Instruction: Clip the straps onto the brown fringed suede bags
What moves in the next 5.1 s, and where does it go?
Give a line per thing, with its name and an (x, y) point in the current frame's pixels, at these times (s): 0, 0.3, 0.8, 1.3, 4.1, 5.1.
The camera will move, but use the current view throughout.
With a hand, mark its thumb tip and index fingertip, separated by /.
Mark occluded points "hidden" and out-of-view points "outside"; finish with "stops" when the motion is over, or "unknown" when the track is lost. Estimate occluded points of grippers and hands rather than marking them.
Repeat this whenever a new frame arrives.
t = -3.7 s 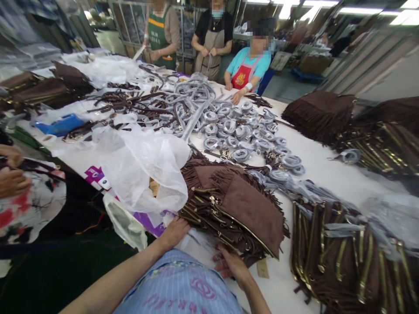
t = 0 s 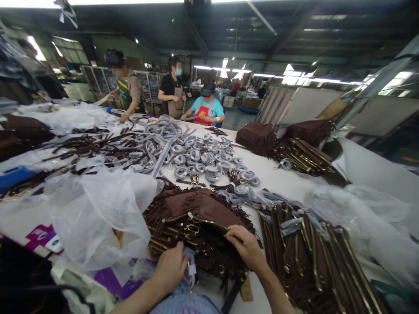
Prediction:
brown fringed suede bag: (216, 215) (221, 216) (230, 212) (226, 207) (230, 211) (224, 217)
left hand: (186, 257)/(186, 251) (198, 281)/(195, 270) (222, 239)/(217, 231) (233, 232)/(233, 236) (235, 234)/(239, 240) (179, 280)/(182, 281)
right hand: (228, 236)/(226, 240) (226, 233)/(226, 239) (234, 217)/(234, 221) (236, 205)/(235, 210) (243, 238)/(238, 236) (233, 244)/(230, 246)

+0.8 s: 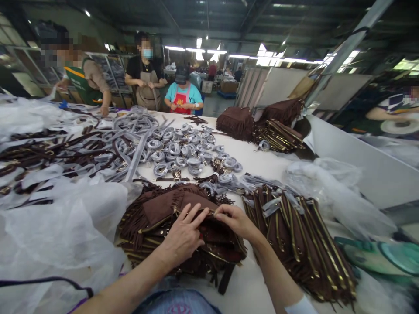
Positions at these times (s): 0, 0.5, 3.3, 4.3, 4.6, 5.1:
left hand: (206, 241)/(201, 233) (216, 231)/(218, 233) (219, 230)/(224, 235) (165, 292)/(169, 291) (166, 299)/(167, 293) (172, 227)/(173, 213)
right hand: (215, 216)/(216, 220) (216, 204)/(215, 209) (227, 233)/(223, 231) (218, 241)/(216, 242) stops

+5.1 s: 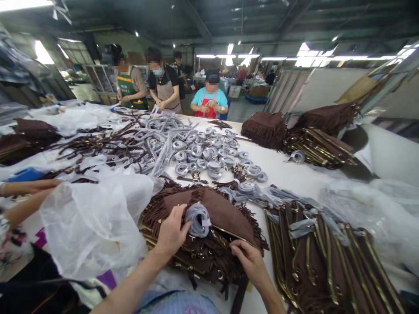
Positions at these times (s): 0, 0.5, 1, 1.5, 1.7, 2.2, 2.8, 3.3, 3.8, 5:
coiled strap in grey wrap: (198, 220) (196, 209) (218, 258) (219, 260) (219, 264) (219, 268) (218, 268) (226, 264) (238, 275) (236, 282)
left hand: (189, 222)/(191, 209) (216, 227)/(212, 229) (231, 231)/(232, 239) (230, 231)/(232, 241) (232, 234)/(233, 245) (228, 245)/(235, 246) (229, 247)/(231, 249) (231, 235)/(232, 244) (243, 243)/(239, 247) (234, 251)/(235, 260)
right hand: (233, 245)/(230, 249) (232, 245)/(231, 252) (237, 245)/(236, 253) (237, 249)/(236, 256) (235, 245)/(234, 254) (235, 248)/(234, 256) (234, 249)/(232, 256) (248, 246)/(240, 242) (252, 246)/(247, 244) (241, 254)/(236, 254)

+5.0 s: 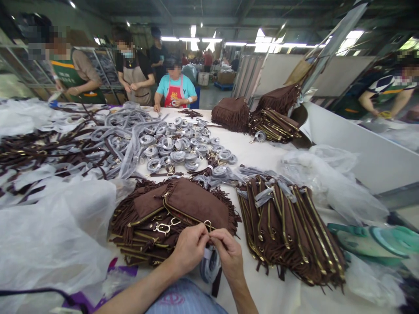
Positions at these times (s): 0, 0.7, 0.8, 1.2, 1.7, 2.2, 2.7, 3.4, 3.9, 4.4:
brown fringed suede bag: (198, 203) (199, 202) (198, 202) (198, 203) (201, 204) (203, 205) (197, 211) (199, 217) (205, 216) (205, 216)
left hand: (206, 236)/(208, 244) (205, 236)/(206, 244) (205, 236)/(206, 244) (208, 237)/(207, 245) (203, 234)/(205, 238) (185, 205)/(183, 209) (185, 221)/(184, 229) (173, 206)/(174, 211) (155, 227)/(167, 218) (159, 240)/(155, 240)
right hand: (212, 237)/(209, 238) (211, 237)/(207, 240) (210, 237)/(206, 241) (221, 248)/(219, 246) (213, 258)/(214, 249) (214, 257)/(211, 240) unknown

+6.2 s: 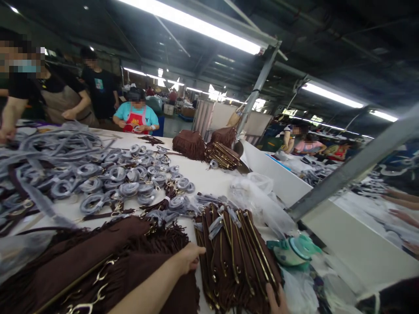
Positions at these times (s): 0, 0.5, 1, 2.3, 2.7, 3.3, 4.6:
brown fringed suede bag: (154, 279) (154, 279) (154, 279) (172, 291) (232, 269) (173, 301) (173, 301)
stack of brown bags with gold zippers: hidden (232, 239) (208, 208) (203, 196) stops
brown fringed suede bag: (85, 255) (85, 255) (85, 255) (85, 255) (85, 255) (85, 255) (102, 277)

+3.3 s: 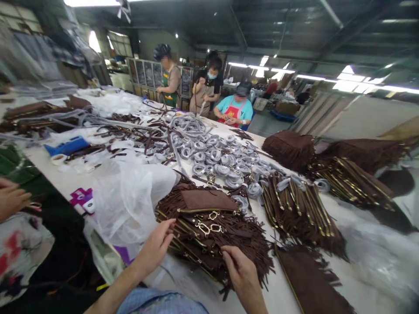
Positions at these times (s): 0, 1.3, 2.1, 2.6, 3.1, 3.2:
brown fringed suede bag: (206, 201) (207, 214) (224, 228) (219, 226) stops
left hand: (172, 234)/(177, 223) (213, 243)/(213, 237) (174, 212)/(177, 210) (148, 232)/(150, 238) unknown
right hand: (225, 253)/(219, 251) (220, 242)/(218, 237) unknown

